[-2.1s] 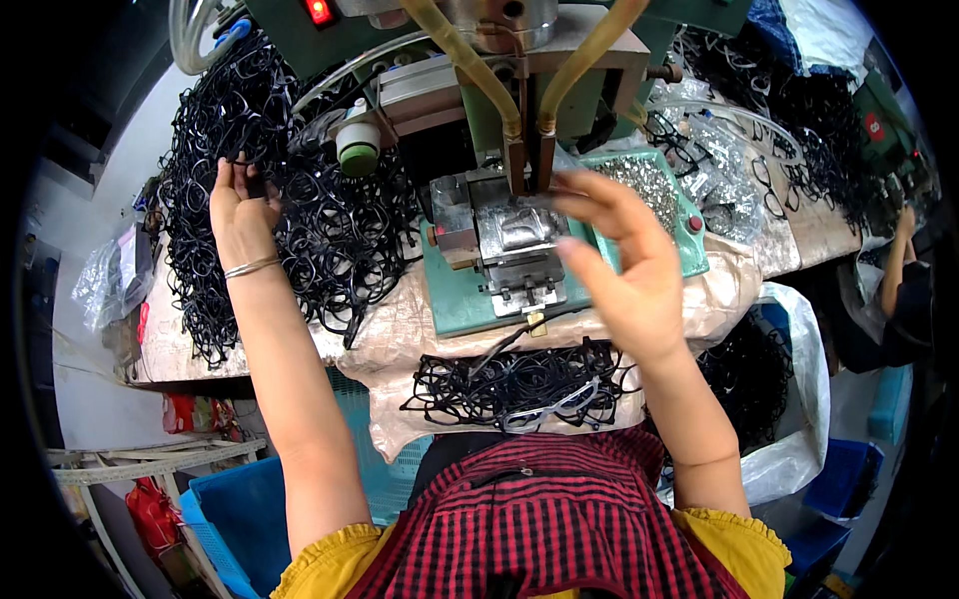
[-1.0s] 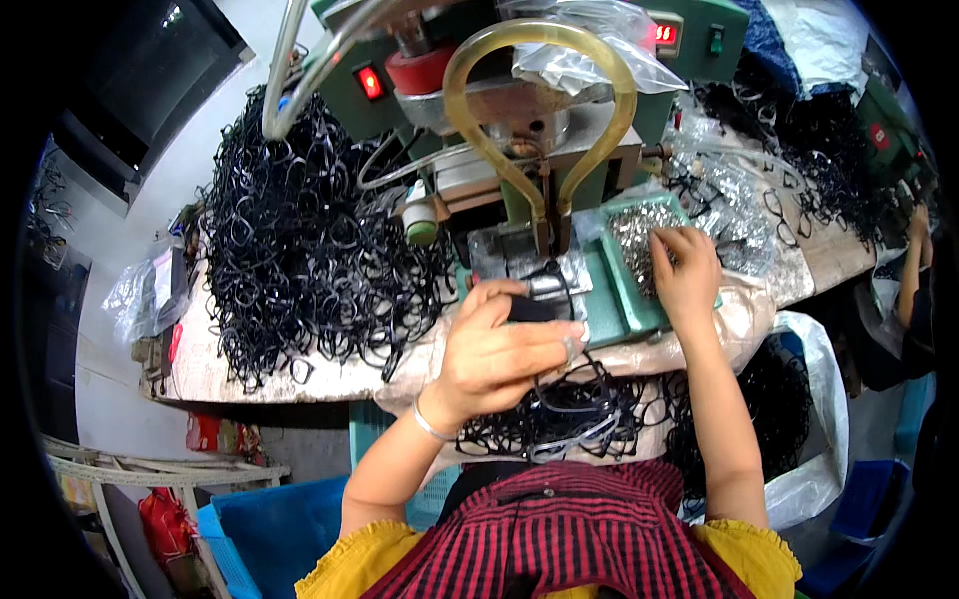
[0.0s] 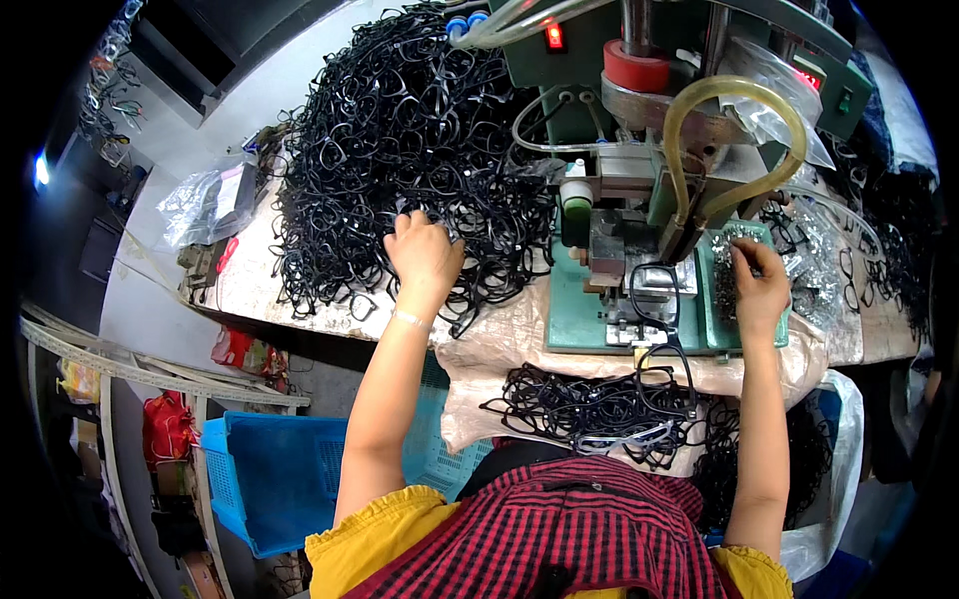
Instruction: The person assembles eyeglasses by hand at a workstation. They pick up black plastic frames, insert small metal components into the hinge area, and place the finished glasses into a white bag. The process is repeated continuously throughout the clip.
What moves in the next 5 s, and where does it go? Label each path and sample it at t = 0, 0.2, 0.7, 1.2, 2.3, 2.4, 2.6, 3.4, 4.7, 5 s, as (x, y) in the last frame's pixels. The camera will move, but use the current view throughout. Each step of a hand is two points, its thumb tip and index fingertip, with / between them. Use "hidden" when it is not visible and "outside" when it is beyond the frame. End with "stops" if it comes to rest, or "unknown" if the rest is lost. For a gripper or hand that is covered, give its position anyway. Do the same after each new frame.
black eyeglass frame: hidden hidden (498, 272) (642, 367) (658, 337) (658, 337) (658, 337) (658, 337) hidden hidden
black eyeglass frame: hidden hidden hidden hidden hidden hidden (464, 240) (478, 232) (659, 342) (659, 342)
left hand: (450, 241)/(440, 242) (421, 188)/(421, 178) (484, 238)/(505, 243) (663, 327)/(680, 357) (476, 220)/(471, 195) (478, 221)/(478, 193) (458, 237)/(462, 215) (469, 239)/(495, 220) (566, 364)/(574, 344) (450, 201)/(444, 189)
right hand: (741, 253)/(744, 244) (762, 307)/(764, 297) (681, 260)/(701, 228) (704, 268)/(712, 237) (745, 244)/(745, 239) (744, 246)/(744, 241) (773, 318)/(777, 307) (685, 261)/(688, 249) (770, 281)/(772, 271) (748, 255)/(751, 246)

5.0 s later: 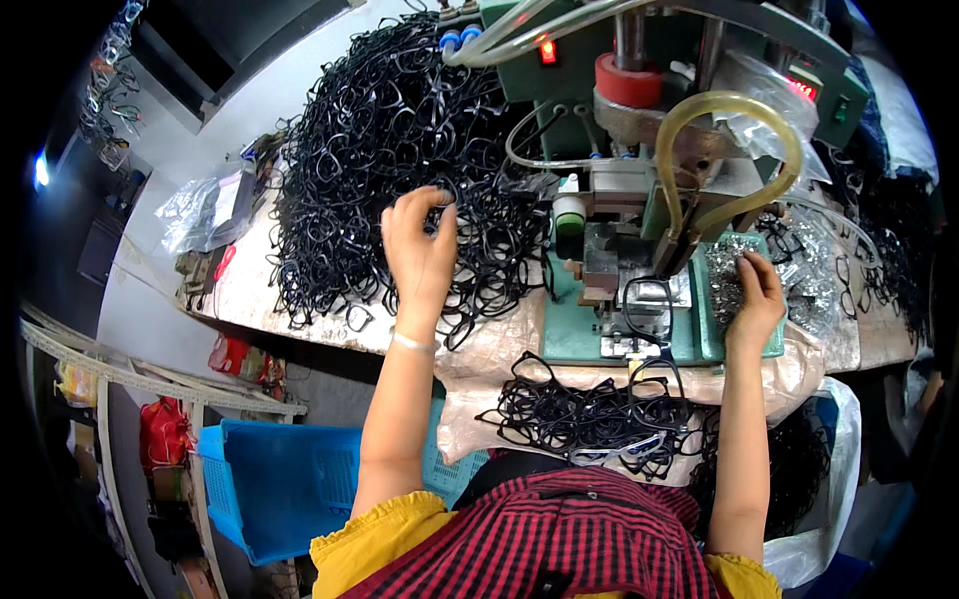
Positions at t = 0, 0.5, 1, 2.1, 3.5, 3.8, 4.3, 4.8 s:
black eyeglass frame: hidden hidden (419, 110) (643, 347) (642, 352) (642, 352) hidden hidden
black eyeglass frame: hidden hidden hidden hidden (467, 224) (500, 254) (541, 234) (657, 349)
left hand: (451, 210)/(446, 198) (406, 162)/(416, 152) (412, 108)/(420, 97) (665, 316)/(682, 348) (488, 223)/(485, 214) (469, 248)/(500, 235) (570, 256)/(576, 246) (651, 374)/(664, 359)
right hand: (747, 267)/(750, 258) (776, 350)/(780, 342) (682, 267)/(699, 245) (718, 282)/(722, 272) (722, 277)/(724, 266) (678, 275)/(697, 252) (675, 294)/(710, 233) (722, 272)/(729, 265)

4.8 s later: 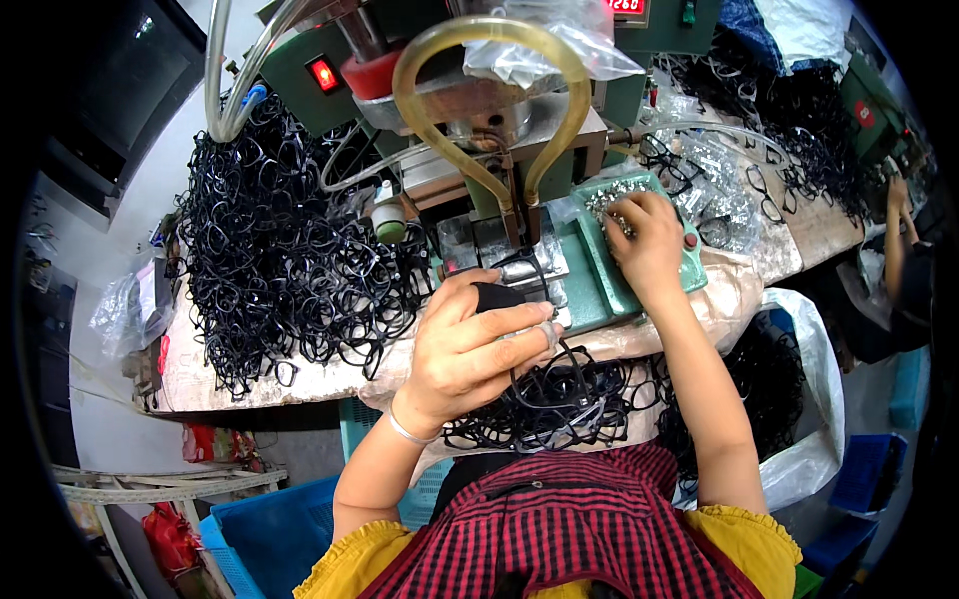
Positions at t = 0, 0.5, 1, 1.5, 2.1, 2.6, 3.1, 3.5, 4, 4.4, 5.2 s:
black eyeglass frame: hidden hidden hidden (367, 293) (432, 320) (533, 337) (536, 334) (536, 334) (536, 334) hidden hidden
black eyeglass frame: hidden hidden hidden hidden hidden hidden hidden hidden (367, 283) (392, 348) (535, 331)
left hand: (545, 354)/(550, 336) (317, 315)/(310, 301) (312, 263)/(304, 245) (357, 284)/(363, 277) (464, 330)/(461, 322) (540, 351)/(545, 337) (322, 205)/(317, 198) (340, 188)/(336, 187) (357, 276)/(361, 270) (397, 371)/(388, 351) (474, 370)/(481, 353)
right hand: (611, 222)/(616, 212) (671, 224)/(666, 210) (684, 275)/(683, 266) (547, 240)/(554, 219) (573, 248)/(572, 215) (614, 236)/(614, 223) (638, 211)/(638, 206) (694, 269)/(694, 258) (549, 240)/(562, 200) (539, 259)/(549, 198) (610, 222)/(612, 207)

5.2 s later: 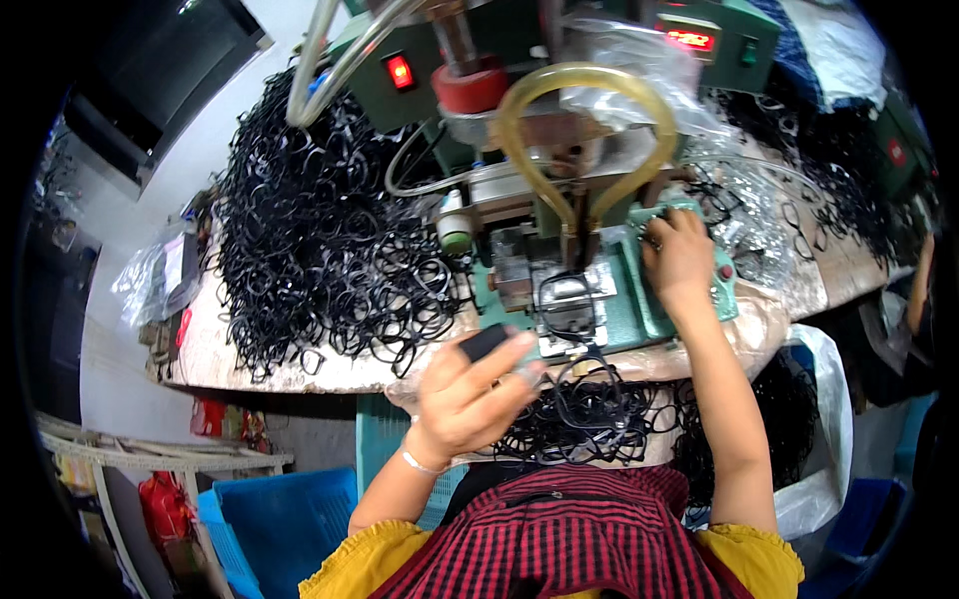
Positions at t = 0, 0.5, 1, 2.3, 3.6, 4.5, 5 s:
black eyeglass frame: hidden hidden (407, 265) (582, 347) (578, 349) hidden hidden
black eyeglass frame: hidden hidden hidden hidden (405, 282) (578, 337) (580, 346)
left hand: (514, 378)/(526, 363) (405, 260)/(398, 255) (408, 264)/(400, 266) (576, 367)/(590, 356) (396, 270)/(422, 277) (615, 419)/(578, 396) (589, 434)/(564, 391)
right hand: (655, 246)/(659, 232) (671, 246)/(668, 233) (678, 250)/(678, 238) (656, 265)/(658, 255) (616, 264)/(624, 230) (680, 268)/(684, 247) (685, 241)/(686, 232)

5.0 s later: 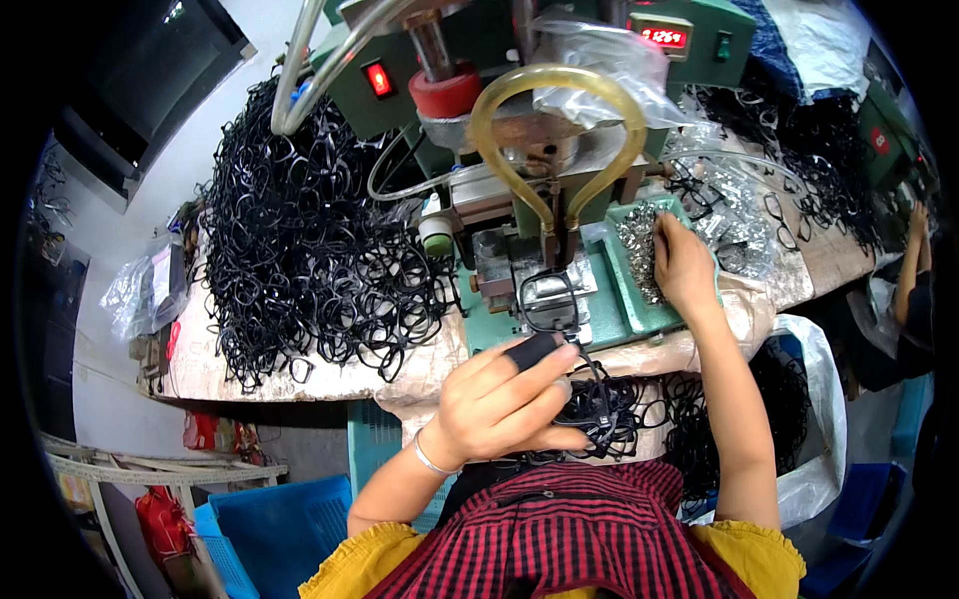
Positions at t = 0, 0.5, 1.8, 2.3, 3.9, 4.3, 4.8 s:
black eyeglass frame: hidden hidden (384, 307) (560, 343) (562, 347) hidden hidden
black eyeglass frame: hidden hidden hidden hidden hidden (346, 213) (557, 355)
left hand: (576, 430)/(548, 388) (364, 232)/(357, 227) (444, 311)/(446, 299) (566, 361)/(578, 348) (344, 181)/(337, 185) (342, 208)/(346, 202) (561, 341)/(583, 381)
right hand: (663, 236)/(664, 226) (647, 227)/(649, 217) (585, 275)/(587, 233) (634, 260)/(639, 252) (575, 256)/(588, 225) (600, 289)/(606, 236) (668, 256)/(674, 255)

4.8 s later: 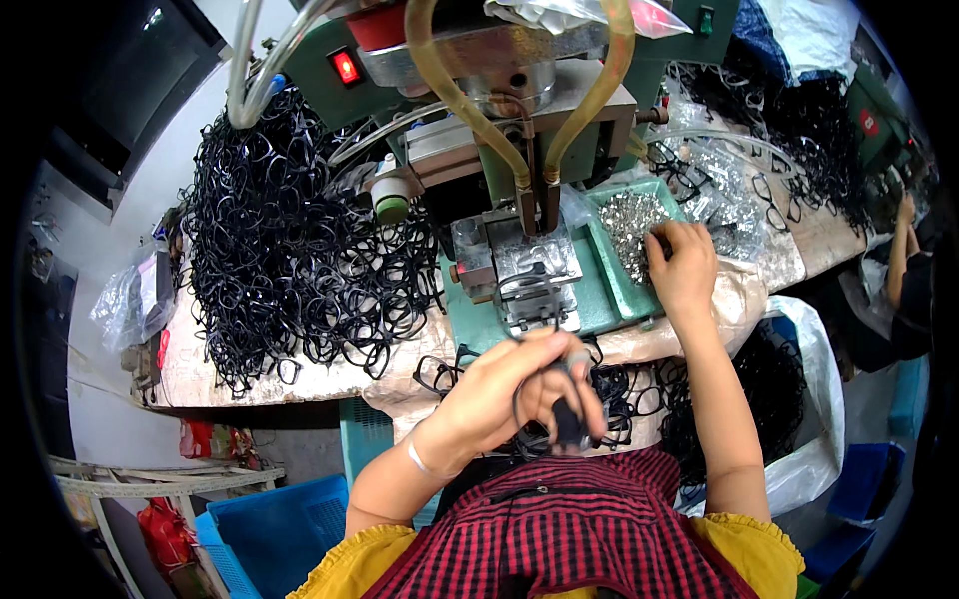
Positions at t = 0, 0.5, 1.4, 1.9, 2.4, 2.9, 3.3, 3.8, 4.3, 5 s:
black eyeglass frame: hidden hidden hidden (358, 260) (376, 272) (554, 331) (546, 336) (546, 336) (546, 336) hidden
black eyeglass frame: hidden hidden hidden hidden hidden hidden hidden hidden (376, 280) (547, 332)
left hand: (546, 329)/(571, 370) (523, 351)/(538, 372) (529, 441)/(526, 430) (357, 256)/(356, 257) (435, 285)/(425, 266) (549, 351)/(556, 338) (380, 376)/(373, 361) (371, 213)/(371, 187) (349, 243)/(368, 240) (553, 312)/(574, 338)
right hand: (655, 239)/(662, 238) (658, 226)/(656, 215) (706, 286)/(706, 274) (563, 239)/(581, 184) (557, 265)/(573, 199) (625, 226)/(629, 217) (685, 250)/(681, 238) (645, 229)/(644, 217) (569, 240)/(581, 202) (619, 245)/(617, 222)

